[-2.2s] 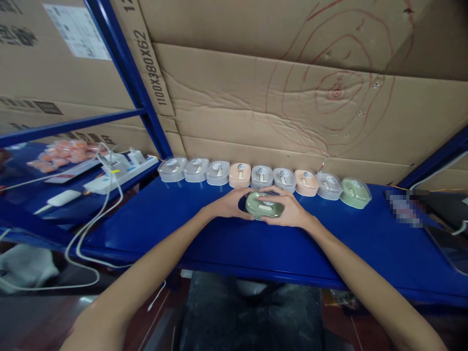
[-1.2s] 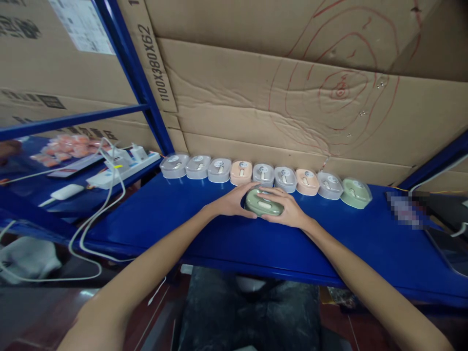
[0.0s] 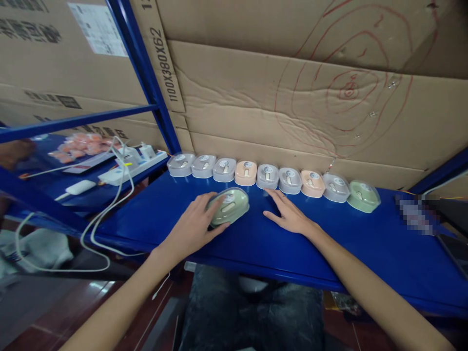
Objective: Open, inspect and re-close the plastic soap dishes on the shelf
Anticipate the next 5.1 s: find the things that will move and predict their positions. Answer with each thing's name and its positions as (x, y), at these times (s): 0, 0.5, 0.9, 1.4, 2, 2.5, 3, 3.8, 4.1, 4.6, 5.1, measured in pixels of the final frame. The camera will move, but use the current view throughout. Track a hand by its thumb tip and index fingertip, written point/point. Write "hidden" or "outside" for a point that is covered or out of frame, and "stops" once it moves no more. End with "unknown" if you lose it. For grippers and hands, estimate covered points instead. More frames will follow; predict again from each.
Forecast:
green soap dish with clear lid: (229, 207) (164, 194) (162, 185) (163, 186) (163, 187) (158, 187) stops
green soap dish tray: (363, 197) (363, 197) (363, 197) (360, 193) (364, 214) (296, 216) (268, 208) (268, 208) (263, 206) stops
clear lid of green soap dish: (364, 192) (364, 192) (364, 192) (360, 189) (364, 210) (297, 211) (268, 203) (280, 196) (314, 208) (311, 214) (323, 214)
left hand: (228, 222)/(228, 197) (166, 203)/(163, 184) (165, 194)/(158, 179) (167, 194)/(158, 178) (176, 195)/(166, 176) (257, 226)/(262, 192) (267, 224)/(271, 192) (268, 227)/(265, 181) (263, 223)/(265, 195) (255, 223)/(261, 188) (257, 223)/(264, 188)
right hand: (265, 213)/(263, 188) (264, 214)/(259, 196) (266, 214)/(261, 196) (343, 200)/(362, 182) (355, 225)/(367, 217) (307, 232)/(309, 227) (266, 224)/(266, 195) (279, 209)/(278, 185) (314, 220)/(311, 198) (308, 229)/(304, 202) (259, 221)/(255, 196)

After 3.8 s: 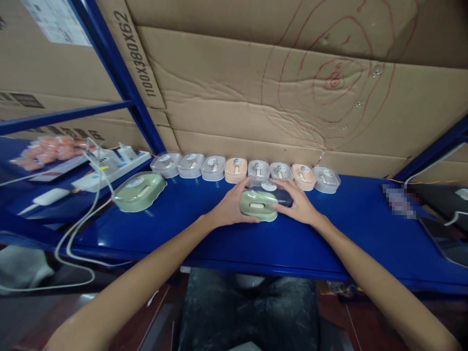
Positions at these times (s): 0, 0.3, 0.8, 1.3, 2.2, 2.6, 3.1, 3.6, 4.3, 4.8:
green soap dish tray: (258, 206) (254, 203) (253, 202) (252, 202) (259, 194) (260, 189) (258, 198) stops
clear lid of green soap dish: (269, 192) (305, 202) (302, 208) (313, 208) (313, 208) (313, 208) (313, 208) (313, 208) (313, 208) (301, 207)
cream soap dish base: (260, 218) (256, 216) (254, 215) (254, 213) (253, 210) (253, 205) (255, 212) stops
left hand: (261, 224)/(256, 177) (256, 220)/(257, 192) (248, 220)/(253, 185) (250, 221)/(255, 185) (252, 220)/(250, 175) (247, 219)/(249, 175) (246, 219)/(246, 174) (248, 218)/(250, 175) (250, 216)/(255, 188) (249, 214)/(252, 180)
right hand: (271, 205)/(269, 181) (306, 214)/(302, 191) (301, 222)/(295, 196) (252, 219)/(246, 194) (260, 199)/(258, 183) (263, 189)/(260, 184) (257, 208)/(255, 188) (256, 215)/(252, 192) (260, 201)/(256, 189) (303, 222)/(292, 195)

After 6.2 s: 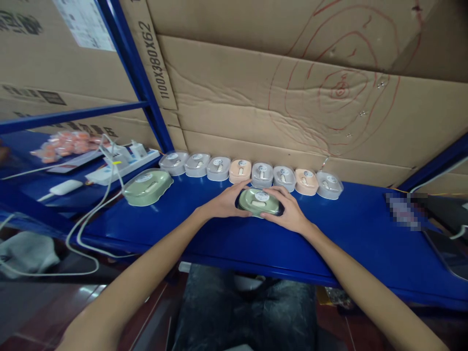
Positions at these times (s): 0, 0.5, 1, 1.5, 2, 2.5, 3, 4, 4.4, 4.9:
green soap dish tray: (259, 203) (262, 205) (262, 205) (264, 204) (243, 204) (194, 198) (177, 194) (176, 191) stops
clear lid of green soap dish: (260, 199) (262, 201) (262, 201) (264, 200) (243, 199) (193, 193) (178, 189) stops
grey soap dish tray: (330, 185) (330, 185) (330, 185) (330, 185) (330, 185) (330, 185) (330, 185) (330, 185) (330, 185) (337, 193)
clear lid of grey soap dish: (330, 181) (330, 181) (330, 181) (330, 181) (330, 181) (330, 181) (330, 181) (330, 181) (330, 181) (337, 189)
left hand: (253, 217)/(255, 180) (256, 220)/(259, 185) (260, 222)/(264, 189) (261, 222)/(269, 192) (250, 224)/(246, 203) (194, 212)/(196, 193) (182, 203)/(182, 182) (182, 197)/(172, 178) (183, 198)/(172, 177) (185, 196)/(175, 175)
right hand: (261, 215)/(262, 191) (260, 217)/(260, 193) (260, 217)/(260, 193) (260, 214)/(264, 190) (258, 227)/(259, 194) (258, 222)/(256, 204) (258, 220)/(256, 208) (258, 220)/(256, 209) (270, 207)/(271, 191) (328, 207)/(339, 192)

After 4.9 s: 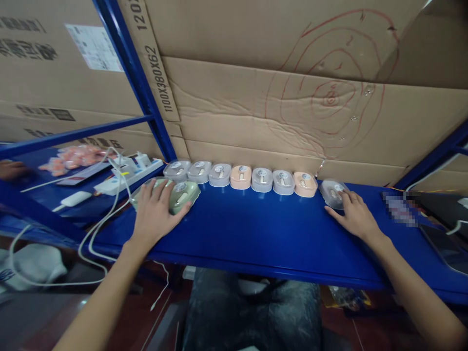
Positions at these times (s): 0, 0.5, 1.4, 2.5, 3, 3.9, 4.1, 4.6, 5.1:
grey soap dish tray: (334, 194) (309, 218) (265, 205) (258, 204) (265, 207) (266, 205) (266, 203) (272, 194) (281, 185)
clear lid of grey soap dish: (334, 190) (311, 215) (269, 195) (291, 202) (308, 204) stops
cream soap dish base: hidden hidden (270, 222) (260, 217) (262, 218) (266, 219) (266, 219) (266, 211) (266, 209)
left hand: (189, 203)/(180, 183) (262, 218)/(266, 195) (262, 226)/(267, 184) (252, 222)/(260, 194) (264, 224)/(267, 193) (261, 225)/(267, 190) (262, 225)/(265, 188) (262, 224)/(263, 182) (258, 224)/(262, 184)
right hand: (327, 207)/(336, 192) (310, 231)/(309, 207) (271, 209)/(269, 191) (288, 214)/(284, 191) (266, 224)/(262, 195) (265, 221)/(261, 201) (266, 217)/(262, 198) (274, 201)/(272, 187) (288, 186)/(280, 181)

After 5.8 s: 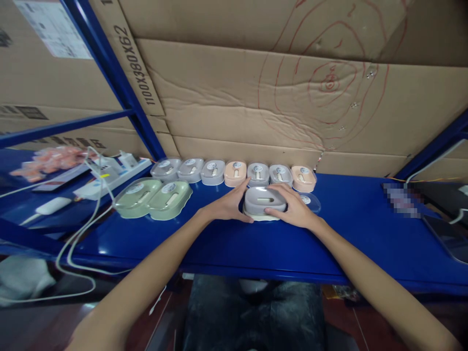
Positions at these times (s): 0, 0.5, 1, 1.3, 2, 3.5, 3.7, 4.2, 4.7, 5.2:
clear lid of grey soap dish: (309, 202) (309, 202) (309, 202) (309, 202) (309, 202) (270, 202) stops
left hand: (255, 224)/(253, 177) (255, 226)/(257, 180) (255, 225)/(259, 182) (255, 225)/(260, 183) (258, 224)/(263, 195) (266, 225)/(263, 183) (266, 225)/(264, 185) (266, 225)/(266, 188) (266, 223)/(267, 188) (258, 218)/(265, 201)
right hand: (265, 211)/(264, 188) (264, 217)/(260, 193) (265, 219)/(262, 197) (265, 221)/(261, 198) (268, 228)/(264, 189) (264, 215)/(262, 192) (263, 216)/(261, 193) (262, 218)/(260, 195) (261, 218)/(261, 194) (268, 206)/(269, 189)

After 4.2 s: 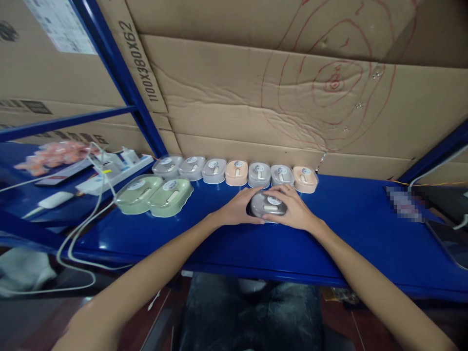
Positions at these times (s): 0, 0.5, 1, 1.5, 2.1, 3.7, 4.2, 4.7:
grey soap dish tray: (268, 207) (268, 207) (269, 209) (234, 208) (206, 200) (199, 201) stops
clear lid of grey soap dish: (269, 203) (268, 203) (269, 203) (235, 203) (206, 195) (199, 196) stops
peach soap dish with clear lid: (305, 178) (305, 178) (305, 178) (305, 178) (305, 178) (306, 181) (306, 182) (309, 192)
left hand: (266, 225)/(267, 188) (266, 224)/(268, 188) (258, 218)/(266, 201) (244, 219)/(244, 200) (210, 210)/(212, 193) unknown
right hand: (262, 218)/(261, 195) (262, 218)/(262, 194) (269, 206)/(270, 189) (265, 213)/(262, 201) (264, 213)/(261, 205) (296, 187)/(306, 180) (297, 187)/(309, 176) (301, 190)/(315, 182)

